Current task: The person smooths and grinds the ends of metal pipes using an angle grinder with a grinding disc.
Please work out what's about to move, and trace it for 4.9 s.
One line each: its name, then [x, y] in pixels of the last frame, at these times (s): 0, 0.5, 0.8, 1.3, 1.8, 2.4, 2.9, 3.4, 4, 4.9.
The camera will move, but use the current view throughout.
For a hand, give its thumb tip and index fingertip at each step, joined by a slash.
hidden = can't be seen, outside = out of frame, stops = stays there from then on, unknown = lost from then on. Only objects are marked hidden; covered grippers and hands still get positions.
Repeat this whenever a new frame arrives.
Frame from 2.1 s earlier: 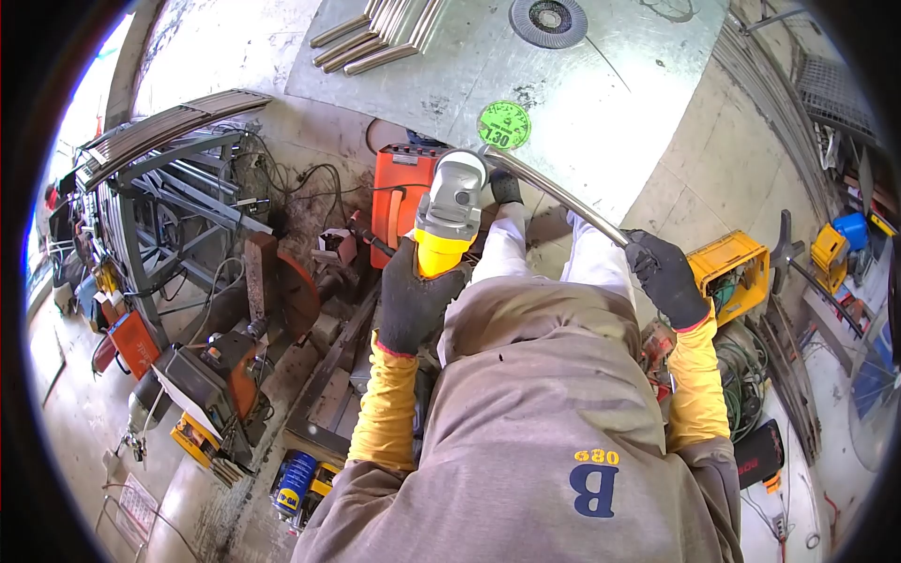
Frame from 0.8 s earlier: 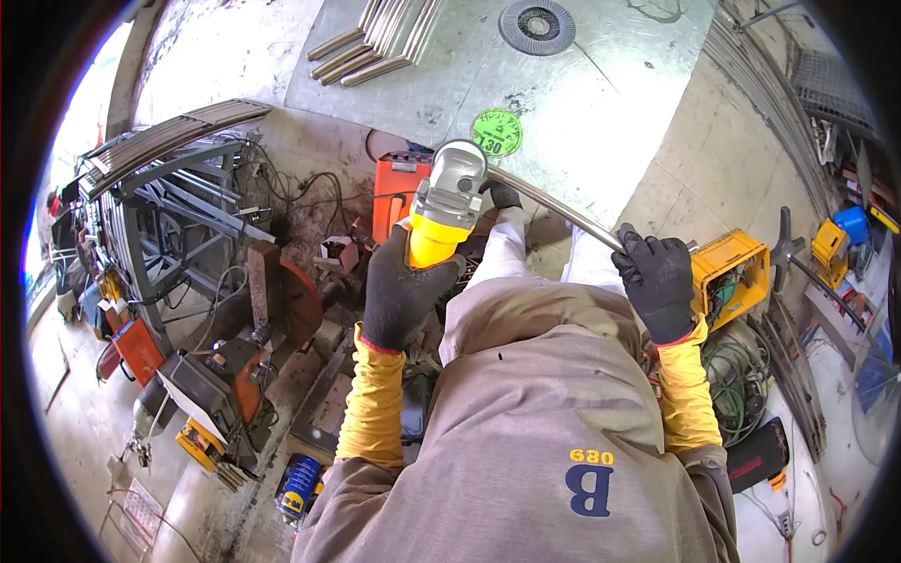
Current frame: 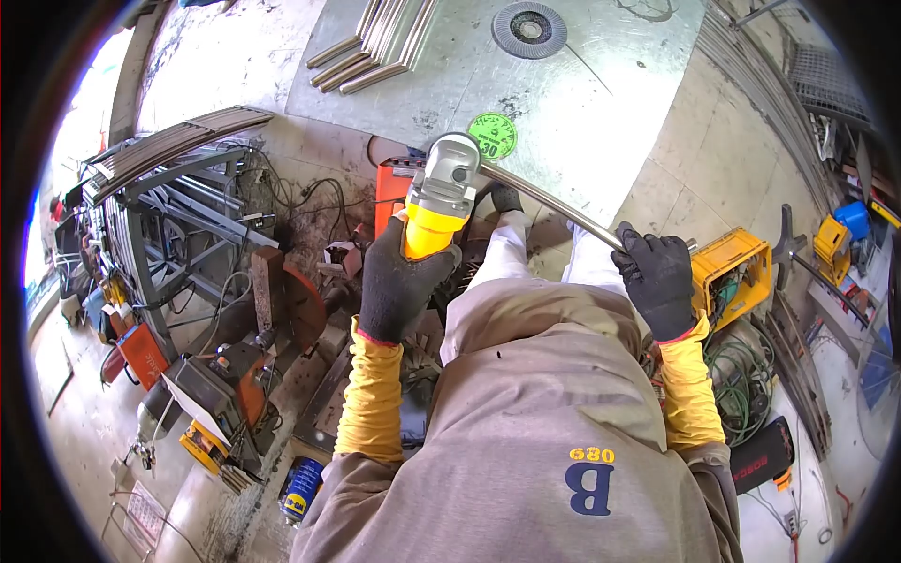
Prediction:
right hand: [619, 254]/[623, 228] [620, 257]/[620, 234] [622, 258]/[620, 240] [623, 258]/[621, 240] [625, 260]/[624, 245] [626, 262]/[626, 246] [627, 258]/[626, 252] [630, 255]/[630, 258] [636, 251]/[634, 256] [639, 245]/[633, 253]

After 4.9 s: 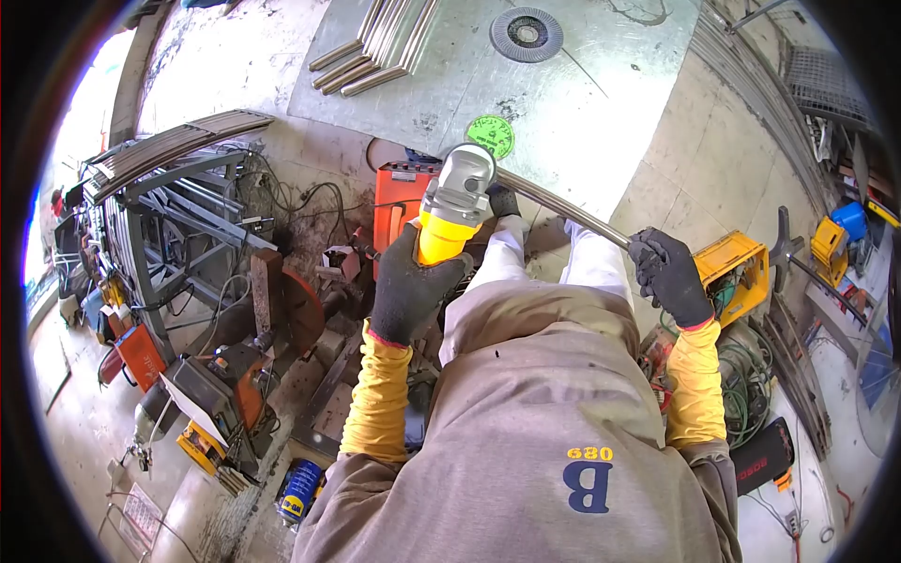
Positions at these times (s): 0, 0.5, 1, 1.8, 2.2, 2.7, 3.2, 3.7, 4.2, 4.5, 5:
yellow and silver angle grinder: [452, 215] [450, 213] [451, 213] [456, 224] [461, 221] [405, 219] [388, 234] [378, 239] [397, 236] [449, 240] [504, 248]
bent steel pipe: [588, 220] [592, 219] [593, 222] [593, 225] [595, 228] [600, 231] [635, 203] [670, 212] [645, 211] [652, 240] [651, 231]
left hand: [465, 259]/[451, 233] [466, 257]/[452, 230] [471, 257]/[455, 229] [474, 262]/[457, 235] [477, 257]/[456, 226] [431, 256]/[420, 234] [413, 269]/[407, 245] [404, 276]/[399, 249] [420, 275]/[413, 252] [469, 282]/[461, 261] [532, 293]/[511, 271]
right hand: [635, 244]/[630, 252] [645, 245]/[633, 248] [646, 244]/[639, 255] [642, 250]/[643, 256] [641, 249]/[624, 257] [671, 257]/[646, 256] [718, 290]/[682, 229] [716, 271]/[701, 222] [693, 242]/[687, 232] [699, 268]/[694, 256] [700, 270]/[696, 243]

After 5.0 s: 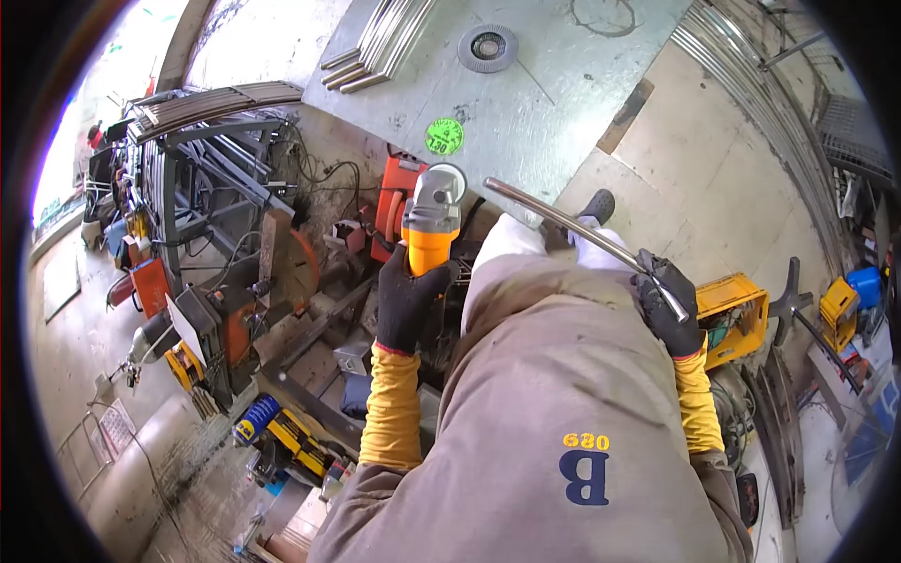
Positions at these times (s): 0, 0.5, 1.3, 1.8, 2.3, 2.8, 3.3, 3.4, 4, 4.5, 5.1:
yellow and silver angle grinder: [431, 227] [443, 213] [448, 215] [455, 217] [449, 212] stops
left hand: [447, 268]/[437, 248] [454, 256]/[447, 242] [460, 254]/[450, 234] [464, 254]/[455, 235] [462, 250]/[451, 234] [465, 248]/[455, 233] [464, 249]/[454, 234] [464, 254]/[454, 238] [466, 258]/[461, 250] [467, 255]/[458, 243] [464, 250]/[456, 236]
right hand: [643, 283]/[643, 255] [627, 294]/[627, 278] [624, 298]/[625, 284] [631, 294]/[634, 274] [637, 288]/[636, 268] [640, 286]/[638, 265] [642, 291]/[644, 276] [642, 294]/[644, 278] [638, 292]/[643, 272] [644, 285]/[636, 270] [652, 275]/[637, 270]

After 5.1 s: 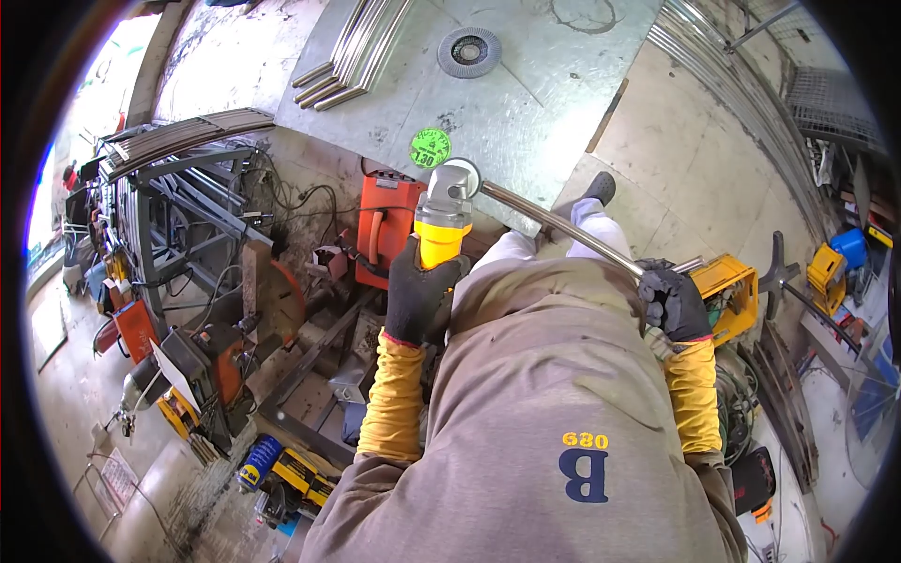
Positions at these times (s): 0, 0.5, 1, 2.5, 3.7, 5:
yellow and silver angle grinder: [443, 222] [453, 226] [415, 225] [359, 286] [380, 272] [386, 267]
bent steel pipe: [588, 239] [594, 238] [588, 234] [526, 154] [478, 159] [452, 151]
left hand: [464, 266]/[453, 252] [470, 266]/[459, 248] [441, 258]/[435, 240] [390, 303]/[389, 293] [410, 293]/[404, 281] [412, 309]/[414, 277]
right hand: [654, 270]/[638, 266] [657, 266]/[651, 272] [654, 265]/[647, 268] [612, 159]/[597, 166] [568, 187]/[558, 191] [549, 187]/[534, 196]

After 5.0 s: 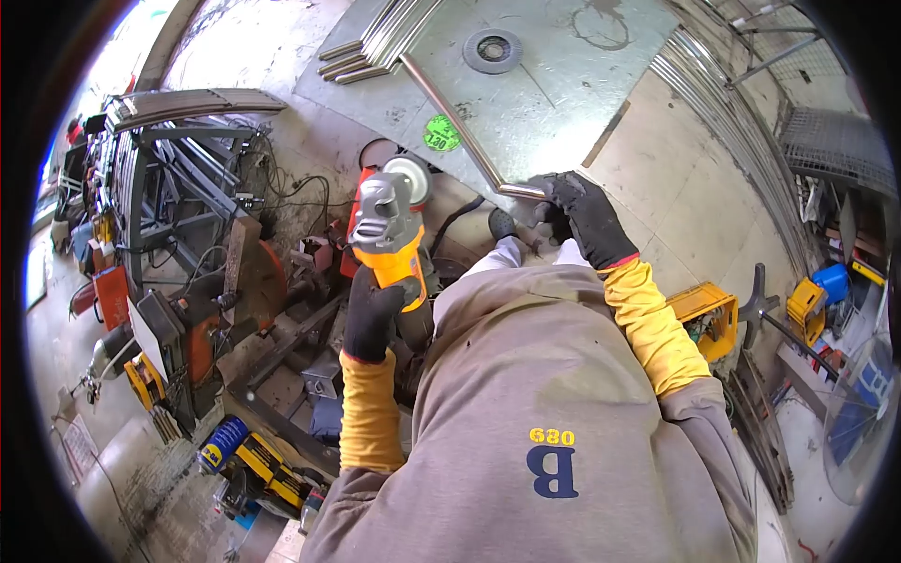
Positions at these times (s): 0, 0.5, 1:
yellow and silver angle grinder: [389, 236] [446, 244] [458, 257]
left hand: [410, 281]/[413, 252] [461, 276]/[444, 251] [468, 281]/[443, 247]
right hand: [554, 181]/[537, 189] [523, 203]/[523, 194] [525, 199]/[521, 174]

